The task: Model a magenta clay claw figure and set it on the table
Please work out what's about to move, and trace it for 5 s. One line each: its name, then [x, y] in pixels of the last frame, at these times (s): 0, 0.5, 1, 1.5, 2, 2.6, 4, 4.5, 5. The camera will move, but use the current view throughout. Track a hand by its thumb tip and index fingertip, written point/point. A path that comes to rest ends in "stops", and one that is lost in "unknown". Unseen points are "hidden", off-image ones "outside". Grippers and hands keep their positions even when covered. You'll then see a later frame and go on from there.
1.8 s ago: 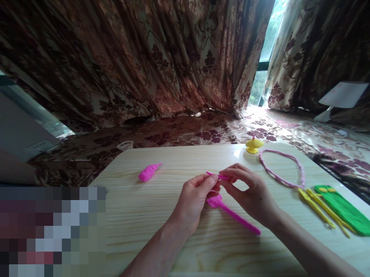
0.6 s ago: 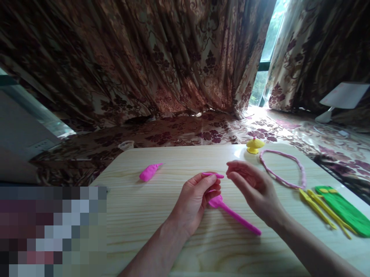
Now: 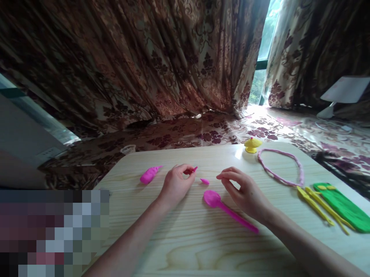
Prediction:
thin magenta clay strip: [193, 169] [194, 177] [208, 179] [216, 184] [215, 182] [214, 178] hidden [210, 180] [210, 178]
left hand: [196, 172]/[196, 171] [197, 179]/[200, 179] [208, 180]/[213, 179] [218, 189]/[224, 184] [215, 187]/[222, 186] [211, 179]/[218, 175] [195, 167]/[223, 167] [213, 181]/[219, 177] [206, 177]/[210, 175]
right hand: [225, 180]/[216, 181] [224, 183]/[215, 183] [221, 182]/[214, 172] [218, 182]/[217, 186] [218, 182]/[215, 186] [220, 180]/[216, 179] [210, 195]/[208, 168] [209, 199]/[205, 169] [220, 183]/[216, 178]

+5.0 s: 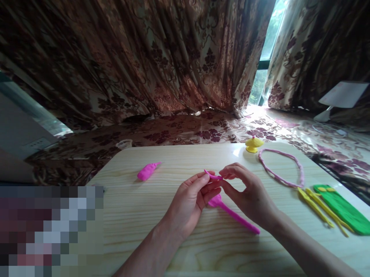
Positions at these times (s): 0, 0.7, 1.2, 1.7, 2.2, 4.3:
thin magenta clay strip: [214, 177] [214, 179] [215, 178] [204, 169] [201, 173] [205, 173]
left hand: [209, 176]/[214, 174] [211, 178]/[213, 175] [209, 176]/[211, 174] [146, 154]/[148, 150] [139, 158]/[143, 154] [155, 171]/[152, 170]
right hand: [224, 183]/[220, 177] [222, 186]/[218, 180] [223, 184]/[217, 177] [211, 172]/[209, 175] [210, 175]/[210, 181] [227, 179]/[225, 182]

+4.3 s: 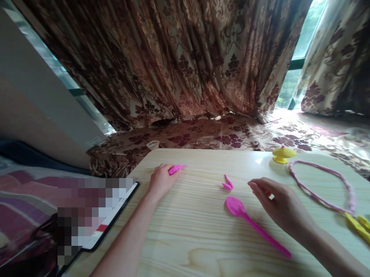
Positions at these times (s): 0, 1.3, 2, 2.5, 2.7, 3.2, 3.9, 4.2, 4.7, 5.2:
magenta clay lump: [174, 170] [236, 202] [231, 199] [233, 195] [232, 206] [232, 205] [232, 196] [229, 196] [202, 174] [194, 175]
tapered magenta clay roll: hidden hidden hidden hidden hidden hidden hidden [254, 198] [265, 186] [278, 185]
left hand: [182, 171]/[179, 170] [232, 193]/[243, 211] [238, 202]/[243, 191] [227, 188]/[238, 212] [226, 189]/[244, 219] [225, 187]/[238, 224] [237, 202]/[236, 184] [238, 202]/[238, 189] [204, 176]/[206, 166] [242, 183]/[247, 180]
right hand: [254, 189]/[251, 191] [252, 209]/[241, 182] [245, 207]/[233, 197] [252, 206]/[243, 176] [246, 224]/[236, 190] [238, 217]/[235, 215] [246, 203]/[237, 183] [244, 196]/[240, 201] [264, 174]/[263, 187] [278, 174]/[262, 166]

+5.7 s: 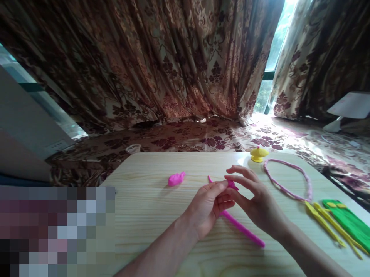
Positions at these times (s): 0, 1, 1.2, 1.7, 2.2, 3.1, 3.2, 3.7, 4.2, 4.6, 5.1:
tapered magenta clay roll: [231, 186] hidden hidden hidden hidden [245, 203] [242, 204] [223, 183] [226, 183] [226, 182] [223, 183]
left hand: [226, 183]/[232, 186] [225, 188]/[253, 184] [218, 183]/[248, 182] [218, 184]/[252, 186] [212, 181]/[243, 181] [245, 208]/[253, 204] [241, 203]/[246, 202] [220, 185]/[220, 179] [220, 183]/[221, 180] [216, 180]/[219, 180] [220, 181]/[221, 178]
right hand: [232, 190]/[225, 181] [232, 188]/[226, 164] [219, 203]/[216, 170] [227, 187]/[226, 160] [215, 208]/[210, 173] [242, 174]/[238, 159] [243, 176]/[235, 164] [231, 190]/[225, 185] [231, 189]/[225, 182] [231, 188]/[224, 179] [231, 188]/[225, 185]

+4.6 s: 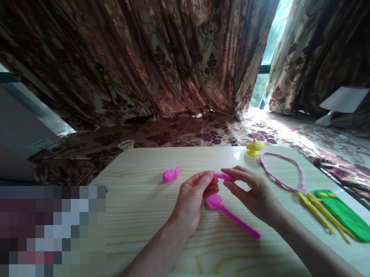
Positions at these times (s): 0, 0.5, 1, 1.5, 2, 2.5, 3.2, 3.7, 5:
tapered magenta clay roll: [223, 176] [220, 177] [224, 185] [232, 173] [223, 178] [222, 173] [236, 195] hidden [244, 185]
left hand: [212, 175]/[215, 175] [216, 176]/[217, 173] [221, 184]/[221, 184] [180, 168]/[177, 166] [179, 170]/[179, 157] [223, 175]/[224, 172] [232, 188]/[241, 192] [220, 177]/[255, 175] [240, 192]/[253, 184]
right hand: [227, 183]/[220, 174] [228, 182]/[222, 179] [226, 191]/[221, 189] [235, 171]/[231, 171] [225, 183]/[223, 177] [226, 180]/[224, 177] [238, 170]/[233, 155] [234, 175]/[234, 150] [244, 163]/[239, 148]

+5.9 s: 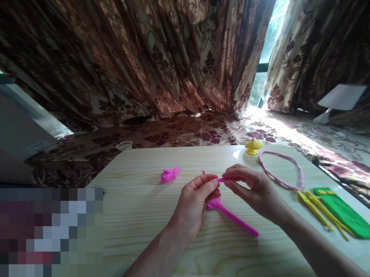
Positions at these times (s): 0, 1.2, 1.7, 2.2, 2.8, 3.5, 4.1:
tapered magenta clay roll: [222, 180] [213, 178] hidden hidden [221, 181] [215, 178] [216, 178]
left hand: [217, 181]/[218, 177] [214, 179]/[217, 174] [198, 167]/[225, 163] [197, 167]/[226, 165] [215, 178]/[222, 170] [212, 179]/[213, 173] [205, 175]/[211, 175]
right hand: [228, 183]/[223, 181] [215, 196]/[210, 171] [212, 198]/[212, 166] [215, 195]/[212, 166] [216, 192]/[213, 165] [225, 184]/[223, 181] [226, 184]/[224, 180]

